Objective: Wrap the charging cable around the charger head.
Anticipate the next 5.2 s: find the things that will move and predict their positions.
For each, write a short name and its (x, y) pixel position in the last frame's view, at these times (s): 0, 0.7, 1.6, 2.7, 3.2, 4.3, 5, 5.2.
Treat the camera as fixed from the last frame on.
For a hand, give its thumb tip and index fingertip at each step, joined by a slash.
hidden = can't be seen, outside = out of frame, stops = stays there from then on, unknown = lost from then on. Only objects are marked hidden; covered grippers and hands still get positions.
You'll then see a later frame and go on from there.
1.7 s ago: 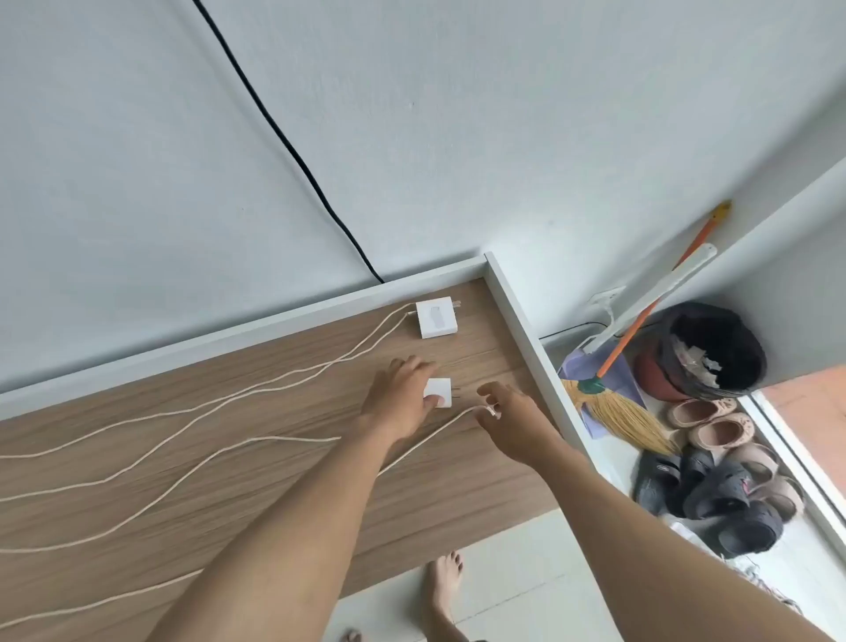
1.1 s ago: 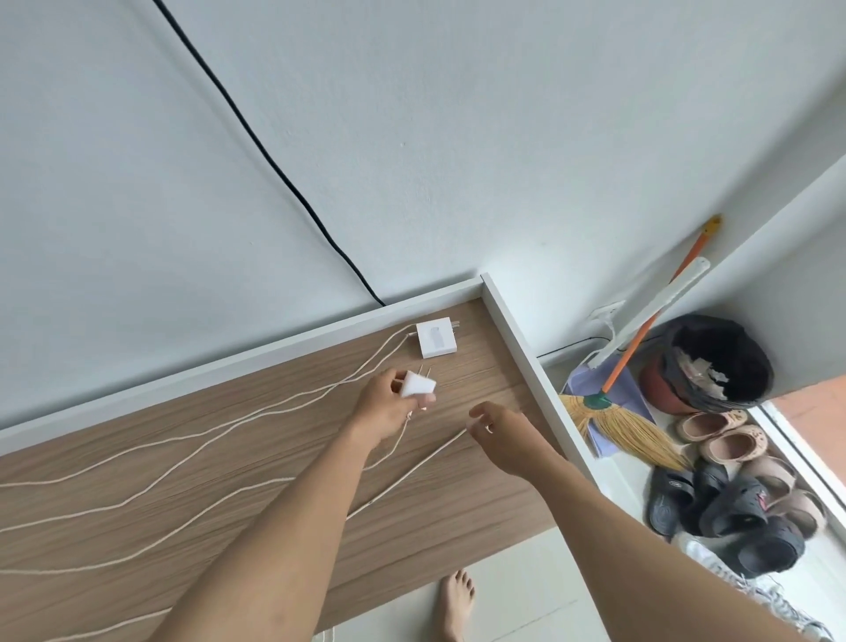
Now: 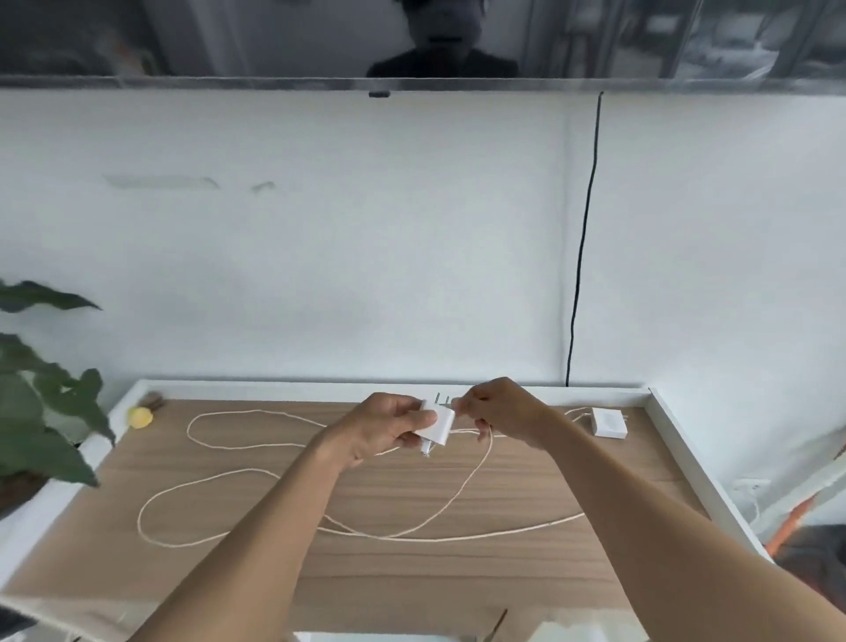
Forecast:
white charger with cable: (435, 422) (427, 410) (414, 379) (393, 389) (395, 365) (407, 414) (404, 390) (414, 395)
left hand: (435, 418)/(440, 421) (426, 407)/(422, 405) (413, 366)/(414, 384) (404, 377)/(386, 390) (394, 349)/(394, 370) (417, 398)/(399, 412) (407, 357)/(421, 379) (417, 375)/(425, 383)
right hand: (454, 406)/(468, 426) (456, 369)/(444, 383) (425, 412)/(419, 417) (411, 362)/(409, 379) (404, 402)/(397, 410) (429, 372)/(431, 388) (416, 380)/(403, 382) (425, 383)/(414, 386)

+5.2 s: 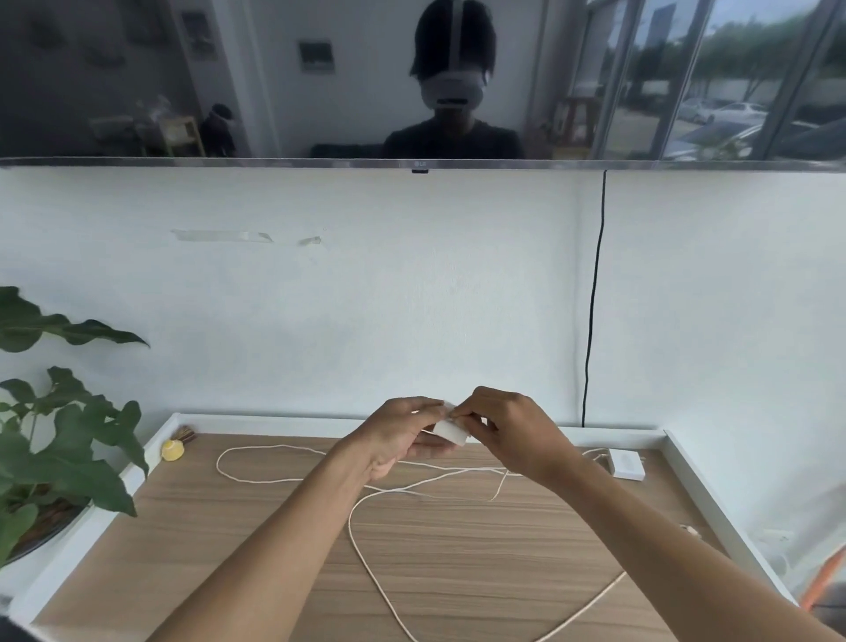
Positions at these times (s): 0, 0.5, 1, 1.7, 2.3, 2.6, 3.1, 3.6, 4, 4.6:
white charger with cable: (449, 428) (441, 427) (428, 405) (436, 392) (413, 396) (419, 408) (440, 410) (440, 385) (418, 379) (417, 386)
left hand: (452, 410)/(458, 417) (434, 425)/(444, 415) (421, 411)/(423, 394) (424, 392)/(430, 384) (411, 400)/(405, 391) (417, 415)/(418, 400) (422, 410)/(427, 398) (420, 388)/(434, 382) (404, 375)/(412, 383) (417, 382)/(414, 383)
right hand: (459, 417)/(450, 419) (451, 398)/(446, 401) (435, 382)/(429, 391) (447, 414)/(446, 427) (432, 428)/(432, 445) (434, 386)/(430, 394) (430, 376)/(428, 384) (450, 394)/(437, 395) (415, 413)/(414, 437) (436, 373)/(437, 388)

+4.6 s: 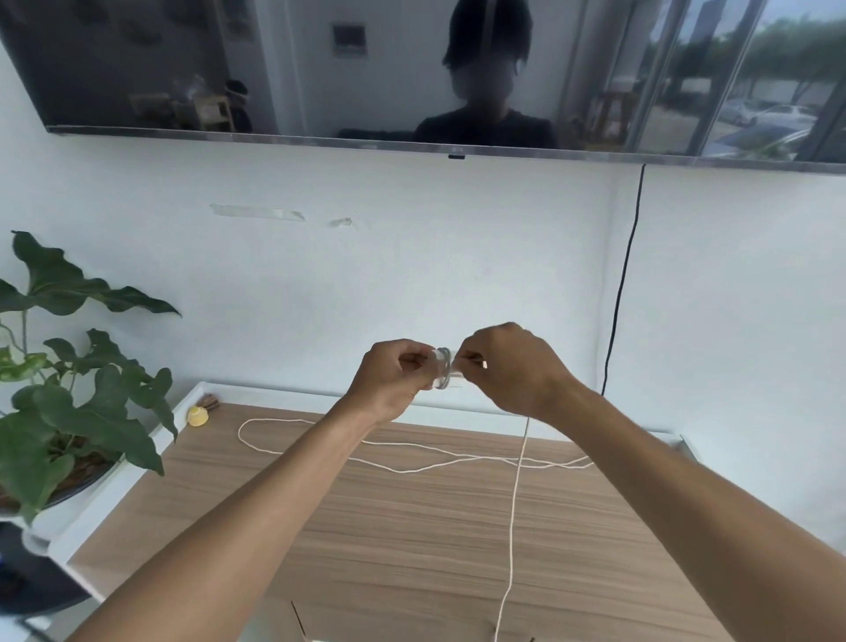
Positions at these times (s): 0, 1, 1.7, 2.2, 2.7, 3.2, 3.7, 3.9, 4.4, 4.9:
white charger with cable: (443, 367) (460, 352) (446, 342) (458, 362) (452, 358) (436, 340) (438, 366) (441, 372) (445, 355) (425, 340)
left hand: (443, 363)/(439, 364) (446, 348)/(454, 344) (435, 340)/(433, 337) (443, 355)/(446, 351) (437, 352)/(449, 347) (420, 337)/(427, 343) (427, 363)/(428, 359) (426, 365)/(428, 362) (425, 350)/(441, 354) (410, 337)/(418, 344)
right hand: (463, 355)/(462, 371) (475, 367)/(465, 374) (467, 358)/(471, 377) (465, 331)/(465, 333) (466, 334)/(462, 343) (448, 370)/(439, 383) (451, 353)/(455, 365) (449, 353)/(456, 358) (476, 350)/(464, 356) (443, 366)/(444, 387)

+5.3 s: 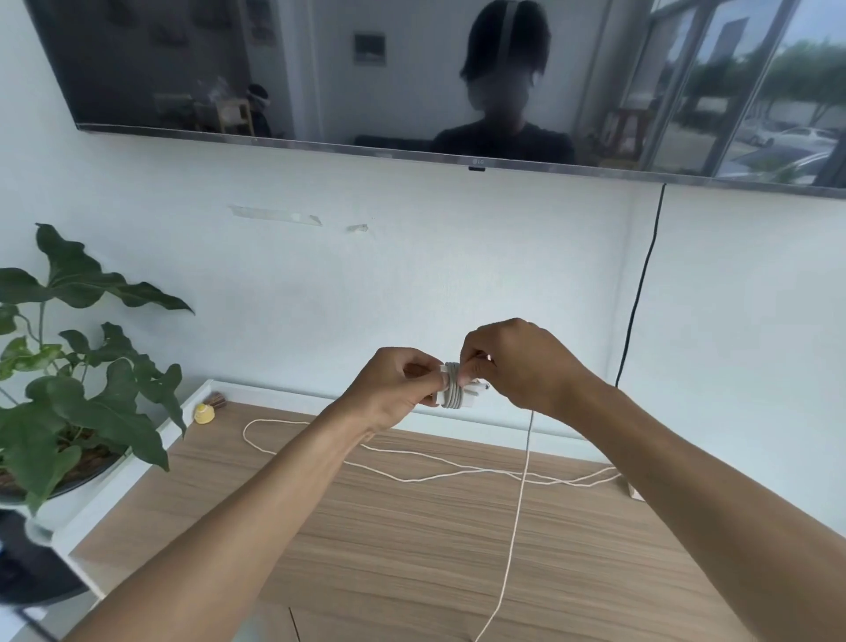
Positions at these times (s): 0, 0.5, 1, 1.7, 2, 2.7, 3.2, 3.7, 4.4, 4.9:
white charger with cable: (455, 385) (455, 412) (435, 346) (438, 362) (432, 365) (439, 348) (438, 310) (436, 326) (452, 370) (449, 338)
left hand: (443, 379)/(444, 379) (446, 404)/(453, 401) (418, 345)/(430, 354) (424, 357)/(428, 355) (420, 359)/(424, 356) (419, 339)/(434, 342) (422, 308)/(430, 318) (428, 319)/(422, 320) (439, 363)/(447, 359) (430, 332)/(442, 342)
right hand: (470, 361)/(467, 371) (466, 390)/(474, 398) (452, 366)/(450, 383) (461, 351)/(454, 362) (450, 355)/(459, 357) (457, 330)/(454, 340) (458, 339)/(454, 351) (460, 335)/(462, 353) (459, 333)/(459, 346) (448, 366)/(437, 387)

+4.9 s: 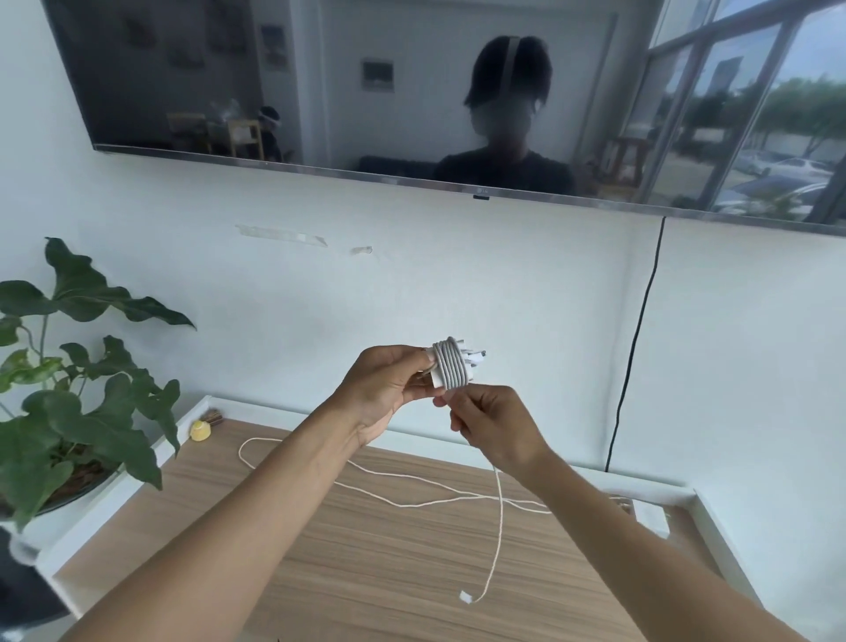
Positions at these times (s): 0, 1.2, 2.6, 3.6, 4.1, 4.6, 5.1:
white charger with cable: (451, 364) (454, 416) (459, 441) (437, 387) (441, 395) (445, 389) (448, 393)
left hand: (432, 358)/(444, 368) (441, 407)/(450, 403) (446, 431)/(455, 422) (424, 396)/(434, 366) (432, 399)/(437, 368) (448, 397)/(445, 366) (455, 391)/(457, 372)
right hand: (449, 392)/(438, 413) (465, 374)/(463, 388) (483, 391)/(475, 409) (469, 436)/(449, 413) (465, 403)/(456, 392) (467, 392)/(468, 382) (473, 399)/(465, 390)

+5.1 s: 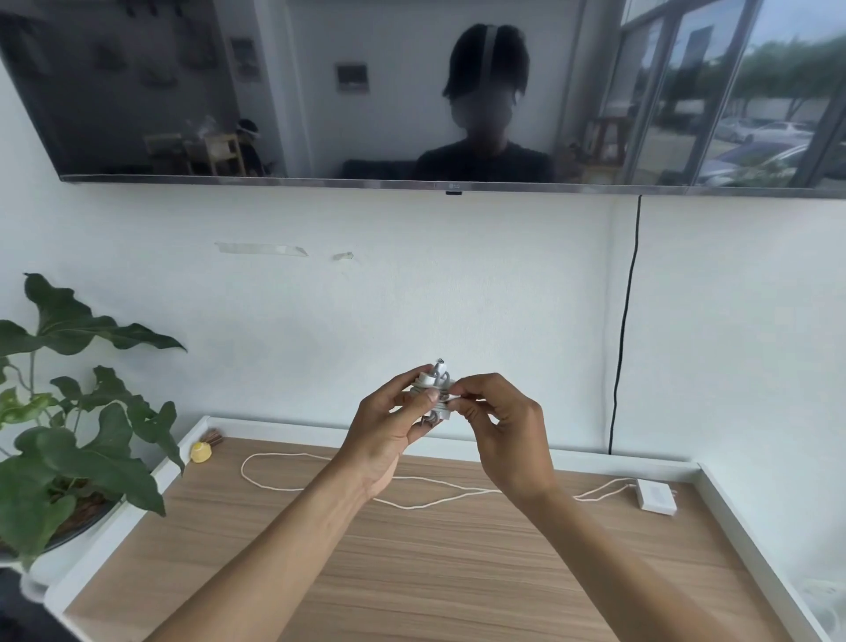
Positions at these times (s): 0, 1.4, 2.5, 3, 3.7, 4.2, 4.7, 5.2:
white charger with cable: (434, 394) (438, 383) (445, 398) (442, 389) (431, 395) (437, 406) (431, 404) (448, 425)
left hand: (440, 392)/(441, 371) (442, 388)/(438, 358) (449, 404)/(445, 373) (439, 394)/(442, 365) (432, 399)/(434, 369) (437, 409)/(440, 377) (427, 406)/(431, 384) (442, 432)/(437, 416)
right hand: (459, 397)/(448, 390) (475, 374)/(456, 366) (461, 372)/(448, 363) (467, 380)/(462, 381) (449, 384)/(444, 387) (456, 394)/(453, 397) (466, 393)/(456, 390) (457, 442)/(455, 422)

